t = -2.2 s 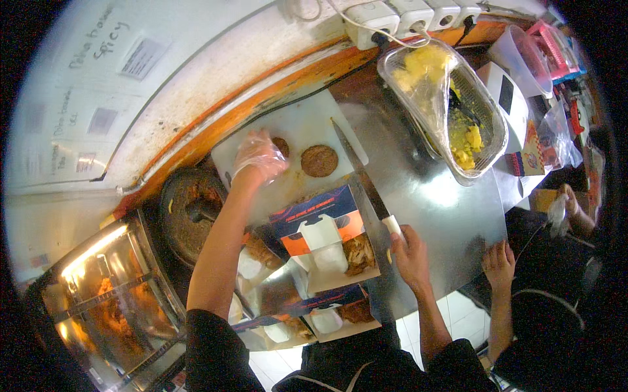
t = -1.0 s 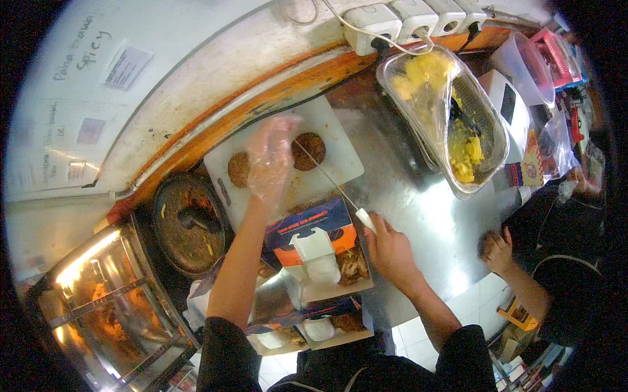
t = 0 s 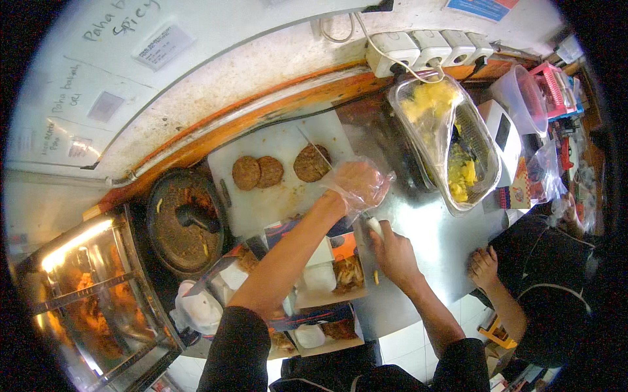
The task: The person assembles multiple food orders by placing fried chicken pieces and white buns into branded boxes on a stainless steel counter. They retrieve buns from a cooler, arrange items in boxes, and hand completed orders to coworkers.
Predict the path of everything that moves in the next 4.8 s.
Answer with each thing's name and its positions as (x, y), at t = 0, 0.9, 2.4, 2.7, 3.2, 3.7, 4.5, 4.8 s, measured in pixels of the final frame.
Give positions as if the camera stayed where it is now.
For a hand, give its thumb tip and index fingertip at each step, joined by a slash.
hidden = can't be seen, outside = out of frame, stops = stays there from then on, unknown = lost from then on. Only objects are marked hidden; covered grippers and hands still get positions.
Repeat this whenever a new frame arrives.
large knife with white handle: (364, 216) (351, 221) (380, 203) (382, 223) (393, 226) (389, 220) (360, 214) (358, 225)
round brown meat patty: (312, 163) (312, 163) (312, 163) (322, 152) (318, 160) (318, 160) (328, 151) (327, 151)
round brown meat patty: (246, 172) (246, 172) (246, 172) (246, 172) (248, 168) (256, 169) (271, 172) (271, 172)
left hand: (389, 183)/(367, 191) (377, 187)/(361, 194) (316, 155)/(288, 156) (339, 149)/(301, 144) (259, 172)/(247, 159) (287, 167)/(267, 141) (335, 161)/(311, 144) (343, 156)/(319, 142)
right hand: (372, 235)/(379, 227) (364, 244)/(372, 239) (415, 221)/(415, 228) (415, 242)/(414, 251) (416, 268)/(407, 270) (409, 264)/(399, 264) (377, 234)/(375, 229) (377, 249)/(372, 240)

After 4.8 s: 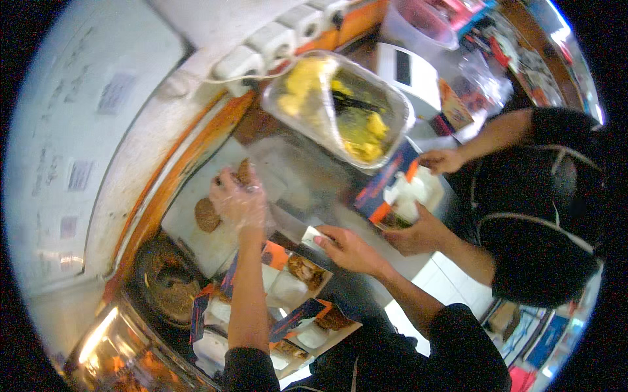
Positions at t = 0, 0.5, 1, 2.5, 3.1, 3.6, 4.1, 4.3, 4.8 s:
large knife with white handle: (291, 226) (455, 243) (455, 226) (274, 202) (273, 213) (295, 226) (287, 221) (293, 225) (280, 220)
round brown meat patty: (241, 175) (438, 182) (418, 187) hidden hidden hidden hidden hidden hidden
round brown meat patty: (207, 215) (207, 215) (207, 215) (238, 191) (224, 200) stops
left hand: (254, 174)/(230, 172) (446, 179)/(423, 160) (416, 190)/(416, 174) (250, 201)/(225, 191) (236, 204)/(228, 195) (294, 197)/(286, 204) (287, 193)/(279, 202) (291, 193)/(284, 199) (281, 192)/(275, 199)
right hand: (316, 240)/(313, 232) (469, 268)/(463, 259) (466, 261)/(470, 247) (310, 227)/(308, 216) (305, 235)/(304, 221) (305, 236)/(304, 225) (297, 233)/(304, 225) (300, 235)/(305, 226) (290, 231)/(298, 220)

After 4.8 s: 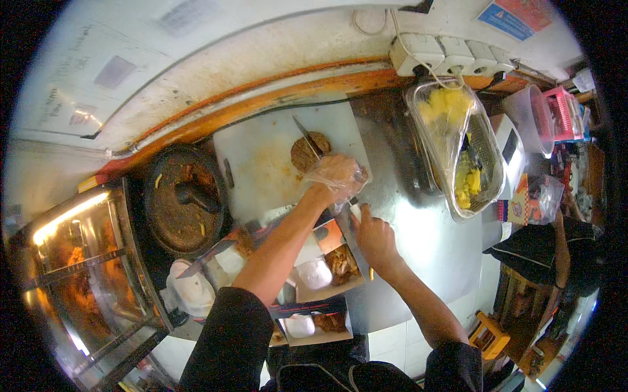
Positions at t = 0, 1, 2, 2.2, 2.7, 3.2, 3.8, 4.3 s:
large knife with white handle: (348, 203) (355, 208) (390, 225) (372, 208) (406, 174) (399, 191) (394, 195) (396, 218)
round brown meat patty: (310, 151) (310, 151) (310, 151) (310, 151) (310, 151) (324, 142) (327, 144) (332, 157)
left hand: (367, 178)/(353, 180) (363, 175)/(351, 177) (368, 219)/(367, 197) (316, 245)/(321, 223) (319, 168)/(315, 166) (321, 139)/(316, 138) (322, 138)/(316, 138) (343, 163)/(316, 139)
right hand: (353, 218)/(364, 212) (361, 220)/(368, 211) (381, 214)/(384, 206) (395, 218)/(397, 206) (421, 177)/(419, 175) (409, 190)/(407, 193) (414, 196)/(415, 191) (409, 209)/(405, 208)

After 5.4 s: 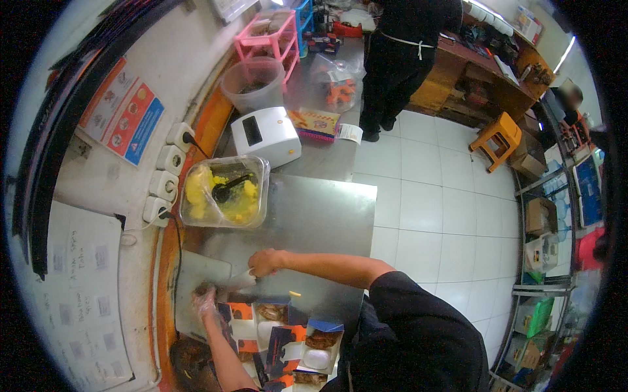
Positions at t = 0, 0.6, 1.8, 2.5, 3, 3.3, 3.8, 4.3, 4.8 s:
large knife with white handle: (238, 280) (242, 281) (239, 294) (239, 294) (239, 294) (240, 286) (240, 287) (227, 296) (226, 324)
round brown meat patty: (204, 291) (206, 291) (207, 295) (207, 295) (207, 295) (211, 290) (206, 291) (204, 289) (191, 294)
left hand: (211, 288)/(202, 288) (212, 285)/(210, 287) (258, 388)/(265, 378) (260, 352)/(272, 346) (203, 289)/(208, 287) (204, 283)/(204, 288) (211, 278)/(206, 285) (212, 279)/(203, 287) (209, 274)/(192, 275)
right hand: (252, 274)/(260, 273) (261, 275)/(258, 269) (304, 279)/(290, 274) (246, 279)/(235, 270) (268, 269)/(258, 254) (271, 264)/(259, 253) (272, 271)/(262, 259) (260, 283)/(254, 274) (280, 303)/(276, 287)

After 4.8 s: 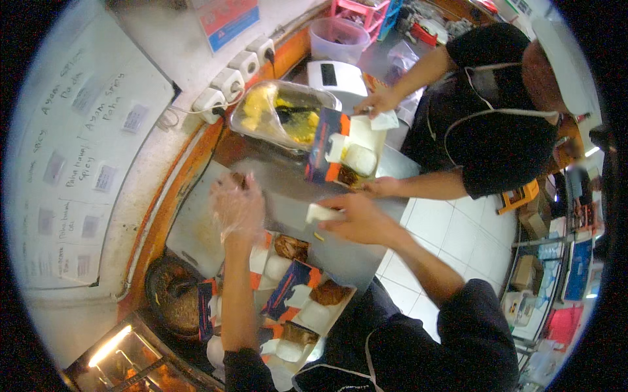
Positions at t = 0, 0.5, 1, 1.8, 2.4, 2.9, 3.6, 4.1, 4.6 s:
large knife with white handle: (294, 209) (432, 180) (448, 188) (221, 217) stops
left hand: (249, 178)/(225, 177) (387, 134)/(368, 128) (378, 132)/(370, 129) (273, 336)/(285, 324) (328, 313)/(333, 310) (318, 362)/(326, 360) (311, 387)/(320, 388) (318, 364)/(328, 360) (327, 381)/(331, 371)
right hand: (324, 227)/(321, 211) (437, 187)/(439, 192) (479, 214)/(478, 214) (257, 198)/(249, 192) (286, 199)/(276, 191) (380, 275)/(374, 276) (338, 313)/(332, 314) (310, 360)/(306, 359) unknown

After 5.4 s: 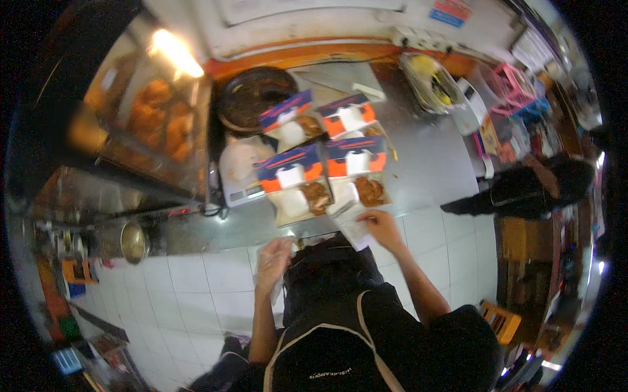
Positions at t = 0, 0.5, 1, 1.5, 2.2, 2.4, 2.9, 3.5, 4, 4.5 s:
white paper order receipt: (353, 224) (394, 217) (374, 223) (376, 224) (378, 219) stops
left hand: (292, 243)/(295, 246) (363, 212)/(358, 212) (367, 213)/(361, 212) (359, 221)/(352, 216) (313, 252)/(315, 253) (326, 237)/(329, 240) (333, 232)/(335, 234) (328, 240)/(330, 240) (290, 280)/(292, 279) (330, 272)/(332, 270)
right hand: (366, 223)/(357, 220) (403, 223)/(400, 220) (382, 224)/(386, 218) (388, 224)/(396, 221) (397, 239)/(396, 243) (398, 233)/(396, 235) (401, 236)/(398, 237) (399, 240)/(394, 241) (407, 270)/(403, 270) (442, 270)/(437, 270)

